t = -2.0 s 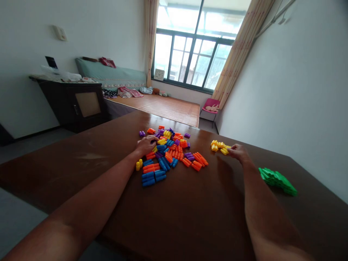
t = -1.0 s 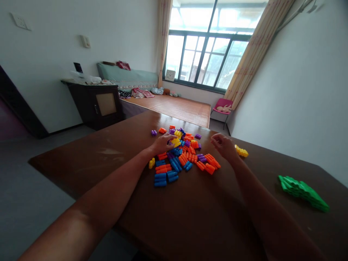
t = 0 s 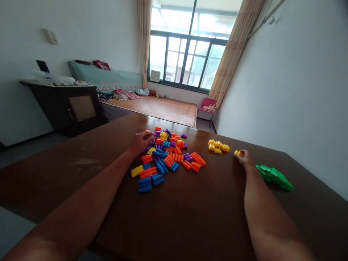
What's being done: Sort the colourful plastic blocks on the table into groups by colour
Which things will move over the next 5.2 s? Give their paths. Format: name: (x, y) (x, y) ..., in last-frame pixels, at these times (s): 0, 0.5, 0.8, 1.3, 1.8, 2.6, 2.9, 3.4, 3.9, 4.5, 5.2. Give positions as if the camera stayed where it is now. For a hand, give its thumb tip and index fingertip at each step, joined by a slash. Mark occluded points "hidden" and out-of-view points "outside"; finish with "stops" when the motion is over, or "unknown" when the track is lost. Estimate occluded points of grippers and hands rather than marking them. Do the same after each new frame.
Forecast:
yellow plastic block: (164, 135) (164, 135) (164, 135) (164, 135) (168, 140) (177, 150) (177, 157) (187, 146) (231, 154) (227, 154) (224, 154)
yellow plastic block: hidden hidden hidden hidden hidden hidden (161, 142) (163, 148) (162, 148) (162, 149) (171, 154)
left hand: (156, 137)/(155, 136) (144, 135)/(146, 133) (154, 144)/(155, 143) (162, 135)/(163, 131) (170, 141)/(168, 135) (174, 152)/(180, 149) (164, 146)/(167, 143) (161, 151)/(163, 144) (161, 150)/(163, 145) (160, 151)/(164, 146) (168, 154)/(171, 147)

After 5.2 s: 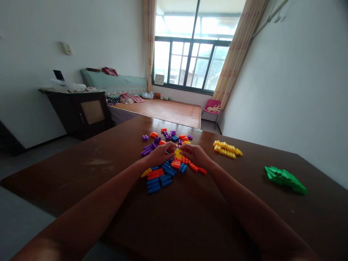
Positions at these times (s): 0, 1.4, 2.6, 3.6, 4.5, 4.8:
yellow plastic block: (178, 154) (173, 146) (170, 149) hidden (152, 153) (152, 153)
yellow plastic block: hidden hidden (187, 149) (190, 140) (231, 148) (231, 148)
left hand: (175, 154)/(177, 148) (168, 147)/(168, 152) (166, 154)/(172, 145) (174, 150)/(176, 144) (143, 145)/(141, 146) (146, 153)/(153, 151)
right hand: (180, 153)/(178, 150) (189, 150)/(185, 155) (187, 151)/(188, 156) (193, 141)/(190, 139) unknown

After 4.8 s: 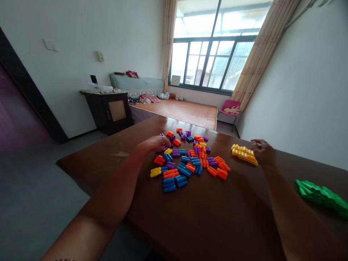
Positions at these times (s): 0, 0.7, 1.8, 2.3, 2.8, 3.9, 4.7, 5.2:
yellow plastic block: (168, 151) (172, 141) (178, 146) (181, 147) (182, 148) (183, 150) (190, 149) (237, 140)
yellow plastic block: (156, 172) (155, 172) (264, 165) (262, 164) (259, 164) hidden (261, 162) (261, 162)
left hand: (163, 150)/(169, 148) (173, 143)/(175, 140) (177, 147)/(178, 144) (179, 148)/(180, 146) (181, 149)/(181, 147) (183, 152)/(182, 150) (189, 152)/(190, 148) (191, 154)/(193, 152)

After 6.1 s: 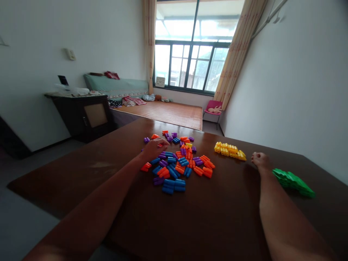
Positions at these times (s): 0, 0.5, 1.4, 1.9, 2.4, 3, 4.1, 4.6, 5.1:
yellow plastic block: (189, 145) (189, 145) (239, 145) (241, 149) stops
orange plastic block: hidden hidden hidden hidden hidden hidden (204, 176) (208, 174) (215, 178)
left hand: (166, 146)/(168, 147) (170, 161)/(171, 158) (158, 144)/(158, 146) (158, 144)/(157, 146) (151, 142)/(152, 144) (176, 156)/(178, 152) (200, 171)/(203, 170) (196, 172)/(196, 167) (205, 176)/(208, 173)
right hand: (254, 152)/(252, 154) (201, 148)/(197, 144) (239, 145)/(242, 147) (240, 148)/(245, 151) (235, 154)/(234, 157) (206, 164)/(205, 159) (209, 182)/(210, 175) (212, 182)/(210, 173) (213, 183)/(212, 176)

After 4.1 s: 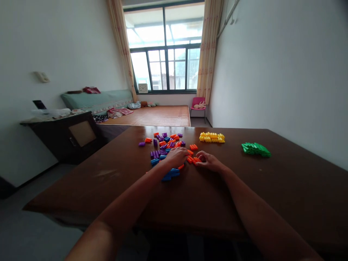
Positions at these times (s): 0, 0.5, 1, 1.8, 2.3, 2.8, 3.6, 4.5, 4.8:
orange plastic block: (192, 159) (194, 157) (200, 158) (211, 151) hidden hidden hidden (206, 146) (206, 146)
orange plastic block: (193, 147) (193, 147) (193, 147) (193, 147) (193, 147) (200, 148) hidden hidden (210, 146)
orange plastic block: hidden (189, 150) (189, 150) (191, 148) (191, 149) (199, 149) (199, 148) (196, 150) (196, 150)
orange plastic block: hidden hidden hidden hidden hidden (193, 154) (191, 152) (183, 161) (183, 161)
left hand: (188, 156)/(191, 155) (187, 159)/(186, 155) (194, 160)/(196, 157) (192, 153)/(194, 153) (191, 155)/(190, 151) (192, 156)/(194, 150) (194, 155)/(189, 152) (156, 141)/(158, 141) (155, 144)/(158, 143)
right hand: (197, 163)/(197, 158) (199, 163)/(197, 157) (200, 163)/(199, 159) (209, 152)/(211, 150) (203, 144)/(202, 141) (201, 149)/(200, 146) (200, 149)/(196, 145) unknown

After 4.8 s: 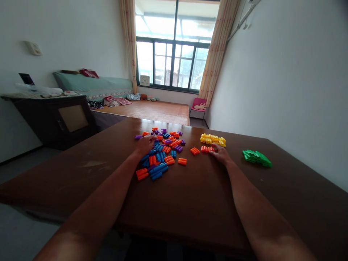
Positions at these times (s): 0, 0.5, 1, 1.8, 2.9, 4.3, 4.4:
left hand: (154, 139)/(157, 139) (151, 141)/(154, 141) (150, 163)/(158, 158) (142, 172)/(149, 165) (163, 141)/(164, 140) (164, 143)/(166, 143) (165, 143)/(167, 143)
right hand: (209, 150)/(210, 145) (205, 148)/(207, 144) (198, 150)/(196, 145) (195, 149)/(192, 146) (206, 146)/(206, 143) (189, 147)/(185, 143) (189, 147)/(185, 143)

